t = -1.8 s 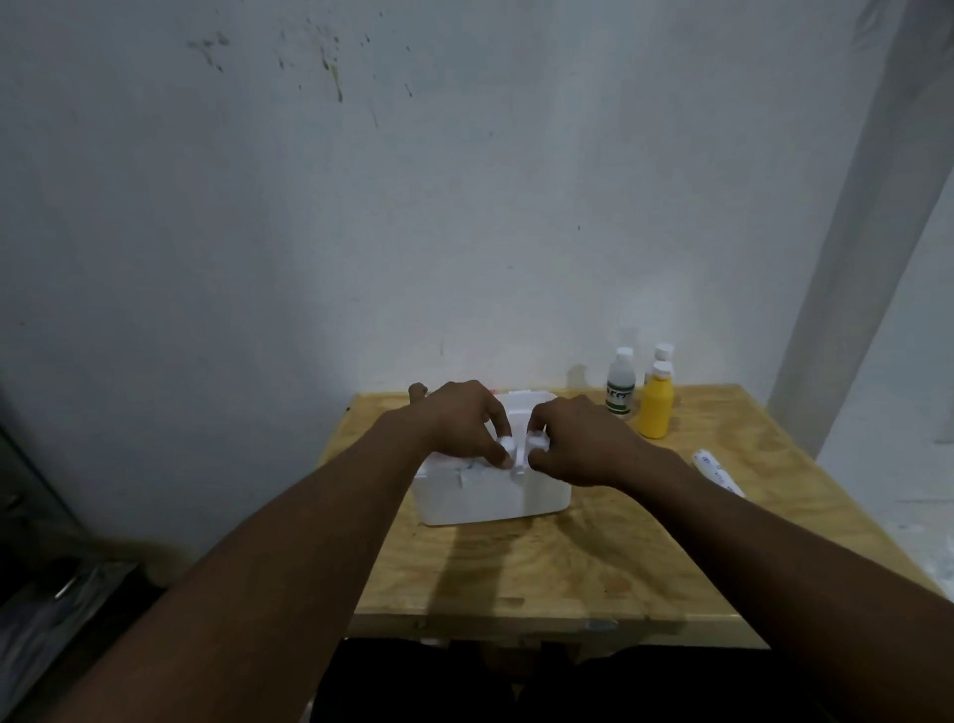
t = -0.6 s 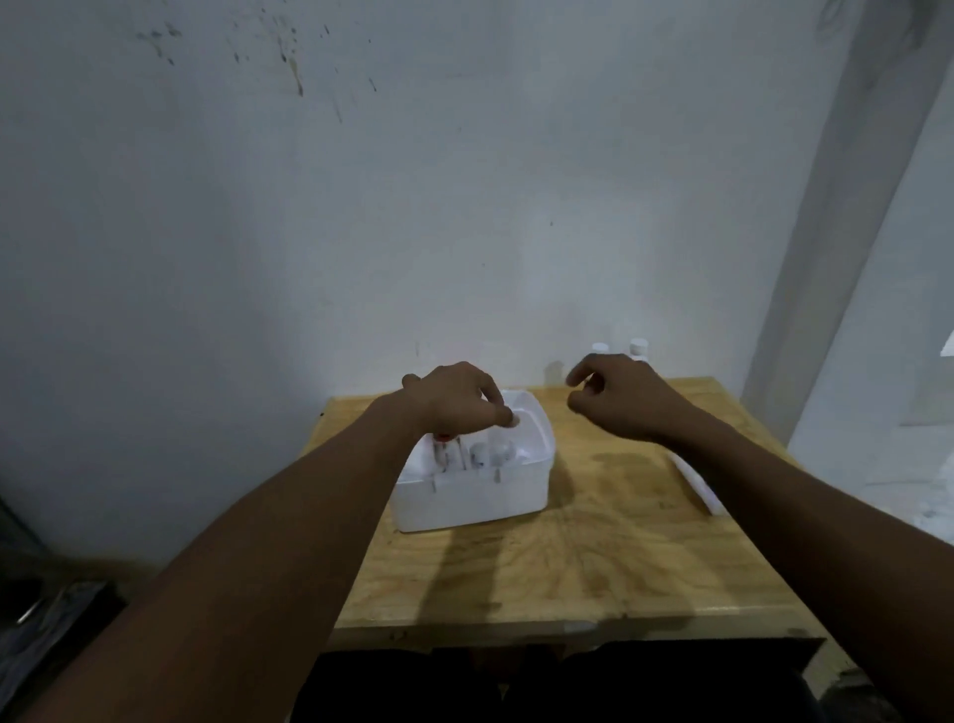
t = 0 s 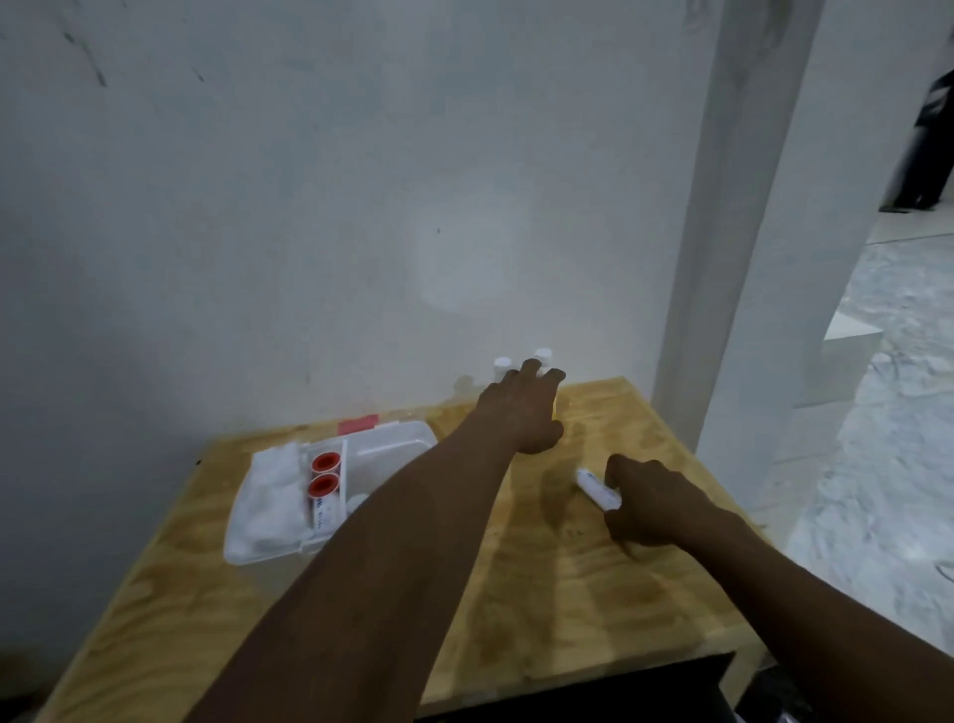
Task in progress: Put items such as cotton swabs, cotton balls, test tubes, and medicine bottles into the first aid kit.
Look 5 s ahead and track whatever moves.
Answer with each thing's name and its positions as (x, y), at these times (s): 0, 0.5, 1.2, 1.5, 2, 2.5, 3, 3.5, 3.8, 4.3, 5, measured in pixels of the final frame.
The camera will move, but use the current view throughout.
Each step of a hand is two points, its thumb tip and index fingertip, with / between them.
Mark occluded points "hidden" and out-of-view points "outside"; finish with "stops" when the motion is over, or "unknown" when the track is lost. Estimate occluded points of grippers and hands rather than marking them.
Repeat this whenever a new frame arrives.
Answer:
yellow bottle with white cap: (510, 416) (504, 396) (364, 471) (367, 487) stops
white bottle with green label: (502, 373) (502, 373) (502, 373) (502, 373) (502, 373) (502, 373) (495, 399) (422, 368) (340, 390) (358, 448) (378, 446)
plain white bottle: (543, 359) (543, 359) (543, 359) (543, 359) (543, 359) (543, 359) (537, 388) (488, 354) (385, 398) (408, 471) (415, 471)
white cotton swab tube: (599, 490) (557, 417) (403, 492) (401, 506) stops
left hand: (552, 422)/(557, 373) (505, 362)/(500, 353) (377, 450)/(375, 435) (376, 474)/(378, 462) (383, 448)/(384, 453) (492, 391)/(490, 344) (500, 387)/(502, 367) (434, 335)/(428, 317) (351, 348)/(344, 330) (375, 436)/(371, 411) (329, 391)/(319, 401)
right hand: (589, 488)/(618, 490) (558, 412)/(560, 389) (402, 496)/(399, 470) (397, 518)/(398, 477) (426, 477)/(413, 432) (536, 375)/(535, 339) (540, 381)/(538, 369) (489, 316)/(486, 297) (393, 357)/(388, 335) (405, 471)/(395, 452) (420, 397)/(431, 413)

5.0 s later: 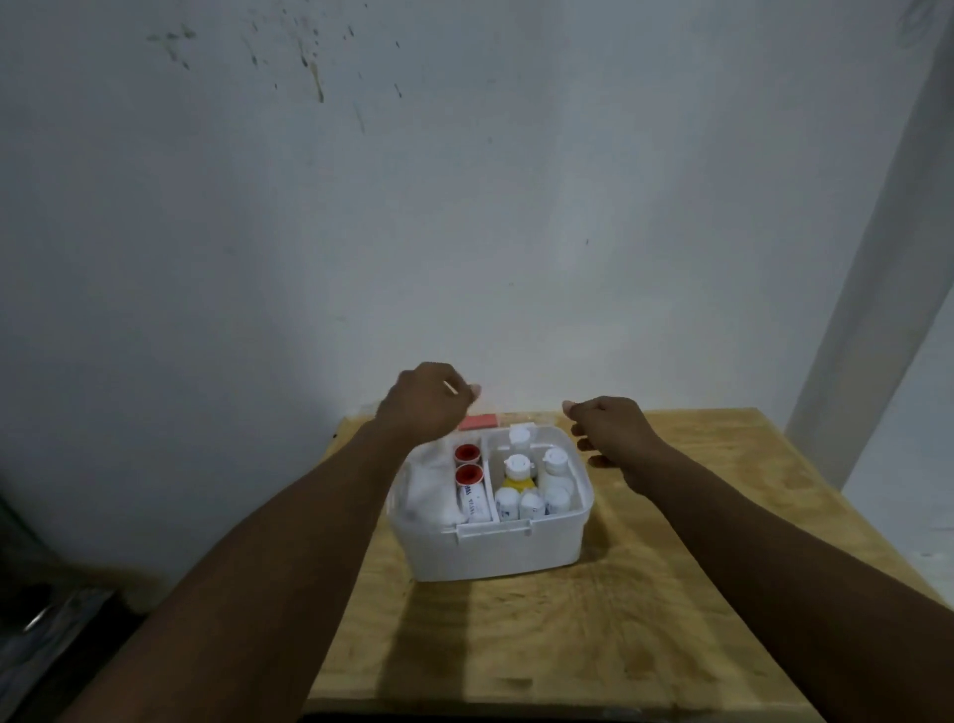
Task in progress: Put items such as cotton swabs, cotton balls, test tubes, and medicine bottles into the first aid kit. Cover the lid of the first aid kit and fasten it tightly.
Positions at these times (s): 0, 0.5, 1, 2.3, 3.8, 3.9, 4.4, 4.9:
white first aid kit with clear hinged lid: (492, 516) (496, 509) (493, 503) (488, 509) (625, 492) (625, 492) (609, 469) (593, 410)
left hand: (480, 386)/(465, 394) (406, 394)/(410, 426) (356, 366)/(386, 412) (442, 434)/(416, 411) (579, 428)/(554, 367) (600, 469)/(593, 404) (586, 469)/(571, 421) (580, 413)/(564, 376)
right hand: (564, 402)/(569, 420) (548, 414)/(549, 426) (577, 389)/(564, 389) (494, 537)/(517, 437) (684, 436)/(720, 373) (660, 466)/(686, 396) (633, 463)/(647, 419) (610, 408)/(625, 375)

